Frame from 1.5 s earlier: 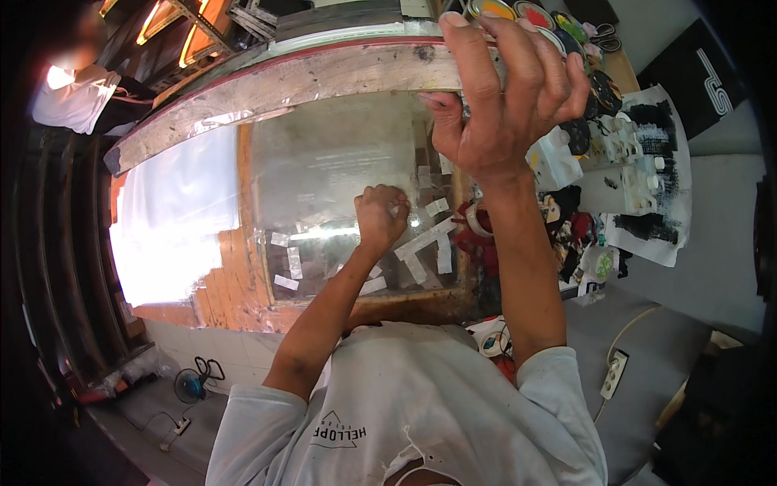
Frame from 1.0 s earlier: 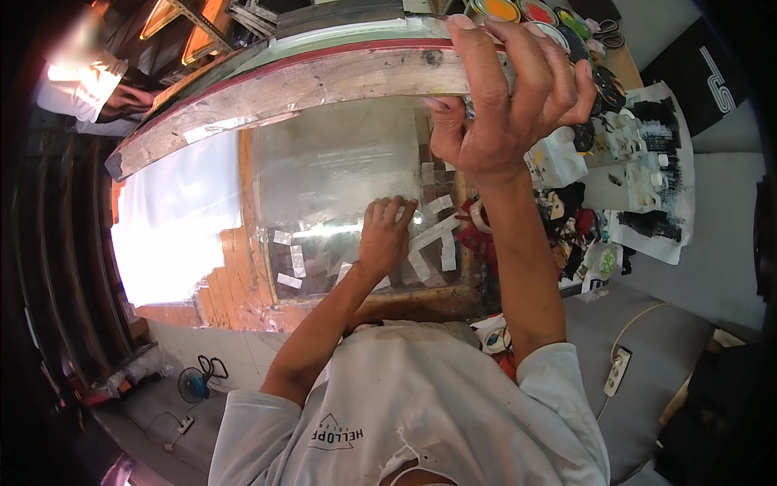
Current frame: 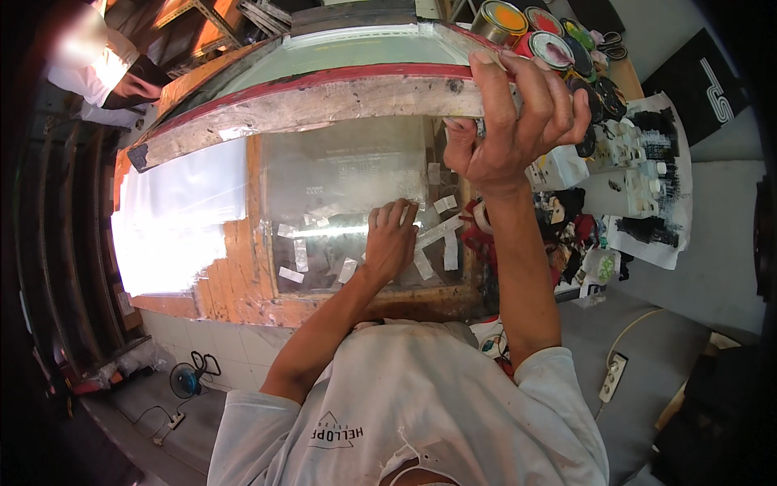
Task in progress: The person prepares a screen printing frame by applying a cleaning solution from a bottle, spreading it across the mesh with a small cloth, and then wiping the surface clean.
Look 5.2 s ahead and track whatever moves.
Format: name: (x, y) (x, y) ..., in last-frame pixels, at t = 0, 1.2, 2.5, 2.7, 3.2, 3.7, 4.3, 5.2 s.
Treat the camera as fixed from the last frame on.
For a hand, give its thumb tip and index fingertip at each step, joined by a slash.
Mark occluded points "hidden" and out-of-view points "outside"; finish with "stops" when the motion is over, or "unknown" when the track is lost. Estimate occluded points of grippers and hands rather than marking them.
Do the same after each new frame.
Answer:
red wooden screen printing frame: (346, 58) (350, 64) (338, 71) (342, 54) (372, 42) (383, 40) (383, 44) (350, 64)
clear plastic sheet: (191, 194) (191, 194) (191, 194) (191, 194) (191, 194) (198, 173) (209, 175) (210, 173)
left hand: (414, 232)/(415, 204) (418, 232)/(421, 208) (417, 234)/(417, 224) (359, 221)/(359, 227) outside (191, 175)/(174, 169) (220, 206)/(193, 203) (177, 215)/(154, 212)
right hand: (459, 117)/(478, 57) (458, 126)/(476, 67) (475, 121)/(504, 64) (469, 111)/(507, 53) (480, 78)/(517, 34) (478, 87)/(518, 32) (489, 88)/(527, 33) (490, 111)/(510, 67)

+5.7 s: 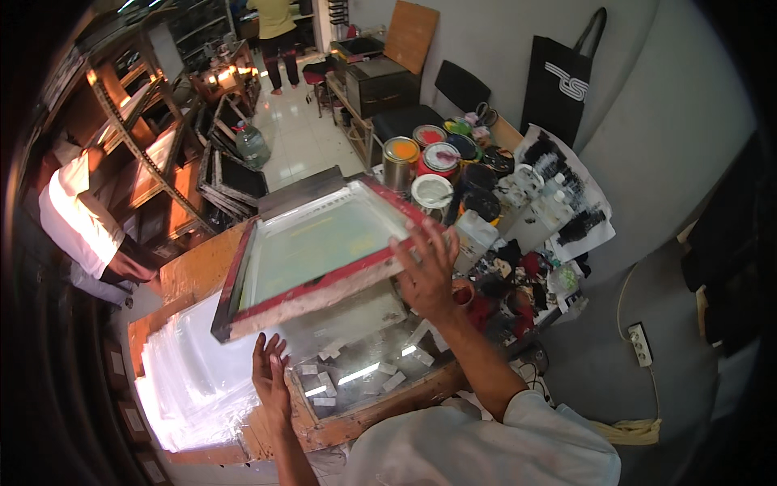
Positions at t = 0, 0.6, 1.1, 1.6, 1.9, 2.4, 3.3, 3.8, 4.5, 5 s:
red wooden screen printing frame: (322, 249) (340, 283) stops
small pink-stained cloth: (444, 157) (444, 157) (444, 157) (426, 145) (369, 241) (366, 258) stops
translucent plastic solvent jug: (475, 237) (475, 237) (475, 237) (475, 237) (475, 237) (475, 237) (455, 298) (464, 297) (425, 249) (385, 245)
left hand: (269, 356)/(260, 338) (302, 372)/(316, 369) (318, 380)/(329, 377) (364, 367)/(365, 366) (400, 395)/(422, 356) (470, 436)/(496, 397) outside/(473, 423) (495, 459)/(490, 383) (482, 410)/(482, 391) unknown
right hand: (406, 265)/(395, 240) (448, 319)/(441, 312) (451, 162)/(452, 154) (435, 148)/(438, 146) (378, 240)/(377, 235) (473, 249)/(509, 225) (427, 280)/(418, 252) (445, 284)/(433, 252) (404, 234)/(394, 205) (351, 234)/(334, 220)

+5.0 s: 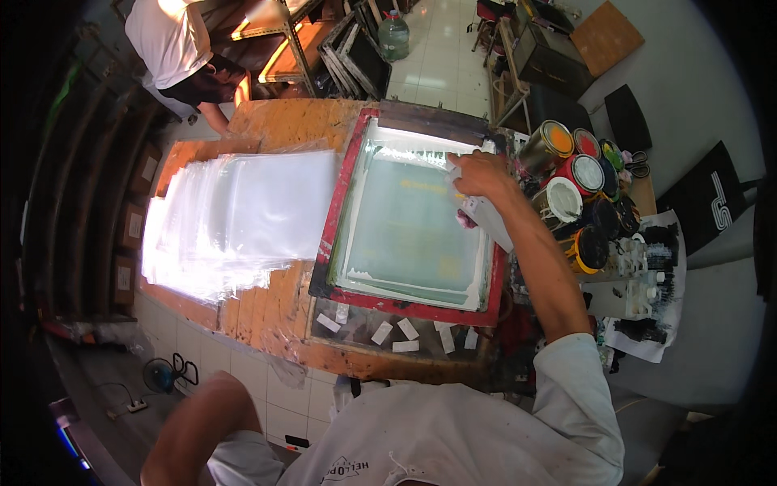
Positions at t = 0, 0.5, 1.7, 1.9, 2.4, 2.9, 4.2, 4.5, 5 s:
small pink-stained cloth: (465, 219) (465, 219) (465, 219) (465, 219) (440, 185) (382, 170) (425, 183) (397, 182) (455, 231)
translucent plastic solvent jug: (486, 213) (526, 244) (555, 260) stops
left hand: outside outside outside (449, 382)/(451, 375) (309, 310)/(293, 297) stops
right hand: (461, 181)/(452, 155) (524, 227)/(529, 188) (564, 265)/(583, 259) (489, 236)/(487, 225) (446, 188)/(441, 184) (391, 176)/(381, 176) (425, 193)/(418, 189) (404, 187)/(396, 184) (464, 241)/(450, 237)

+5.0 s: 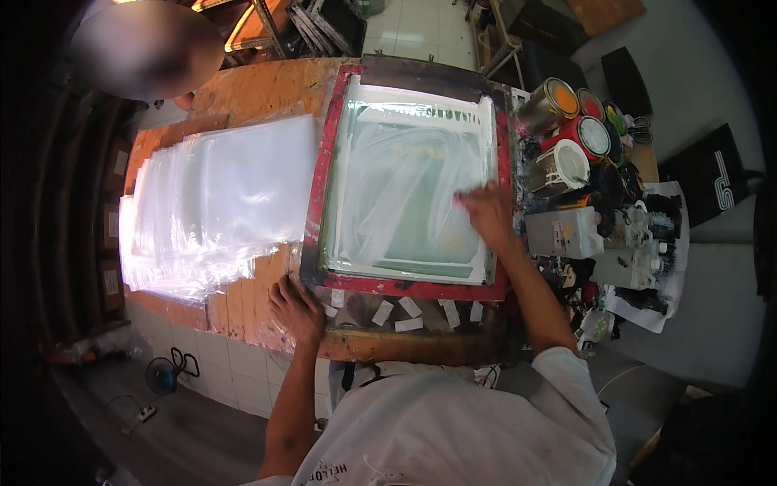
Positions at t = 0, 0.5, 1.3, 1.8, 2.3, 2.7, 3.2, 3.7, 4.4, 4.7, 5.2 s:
small pink-stained cloth: (460, 199) (417, 189) (454, 209) (457, 265) (466, 235) (475, 147) (476, 156) (364, 131) (365, 267) (406, 135) (469, 157)
right hand: (468, 209)/(453, 205) (431, 198)/(418, 194) (467, 213)/(457, 213) (470, 250)/(462, 251) (475, 230)/(469, 231) (476, 157)/(476, 159) (479, 161)/(476, 159) (373, 134)/(364, 135) (382, 254)/(368, 262) (407, 143)/(397, 138) (474, 163)/(464, 158)

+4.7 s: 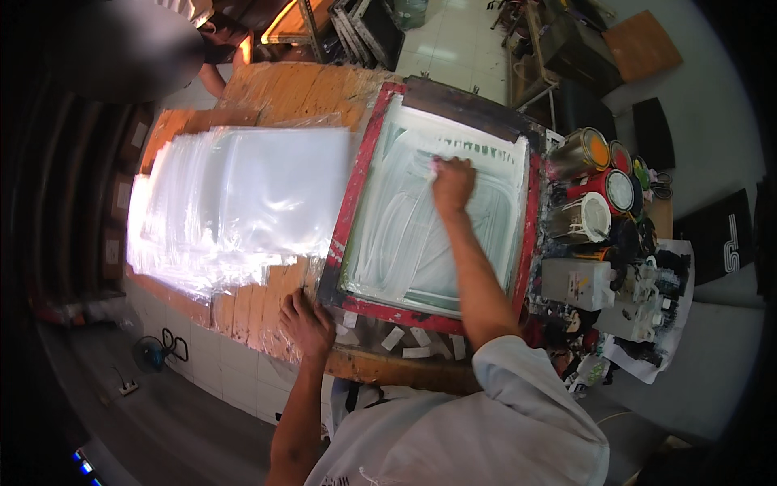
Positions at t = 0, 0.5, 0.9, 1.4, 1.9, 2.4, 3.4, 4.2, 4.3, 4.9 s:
small pink-stained cloth: (436, 163) (493, 193) (459, 262) (461, 287) (442, 297) (416, 239) (431, 160) (380, 282) (417, 290) (621, 190)
right hand: (435, 170)/(425, 164) (497, 199)/(488, 192) (464, 270)/(453, 269) (458, 290)/(457, 292) (464, 280)/(452, 281) (431, 244)/(419, 244) (436, 169)/(428, 161) (394, 287)/(389, 288) (429, 290)/(421, 290) (644, 198)/(646, 191)

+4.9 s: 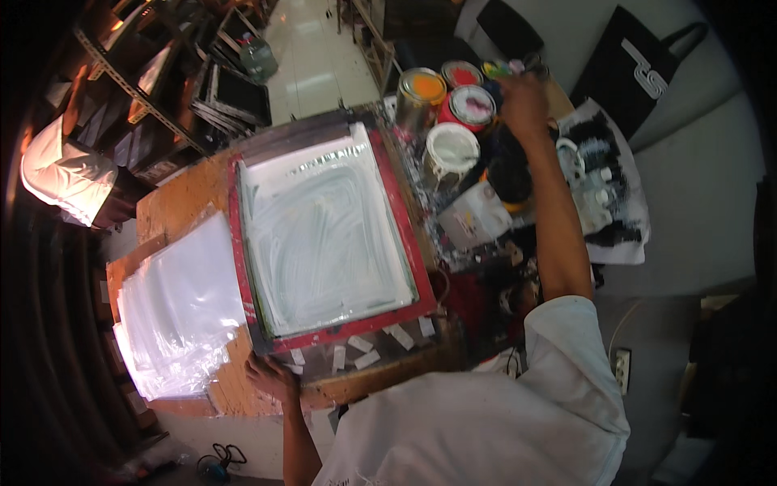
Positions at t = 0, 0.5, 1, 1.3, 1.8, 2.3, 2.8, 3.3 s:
roll of tape: (437, 286) (437, 286) (449, 291) (492, 247) (498, 241) stops
red rag: (467, 304) (467, 304) (467, 304) (440, 317) (393, 336) (406, 346) (406, 346) (348, 373)
dark red cloth scrap with strings: hidden (517, 307) (517, 307) (517, 307) (517, 307) (478, 318) (531, 255) (525, 291)
left hand: (266, 357)/(251, 354) (256, 349)/(275, 343) (232, 342)/(256, 341) (222, 344)/(246, 336) (225, 341)/(247, 333) (235, 344)/(257, 338) stops
right hand: (502, 94)/(501, 86) (452, 302)/(457, 284) (445, 318)/(454, 305) (476, 269)/(481, 267) (405, 332)/(415, 334) (451, 329)/(455, 322) (533, 256)/(548, 244) (352, 372)/(359, 370)

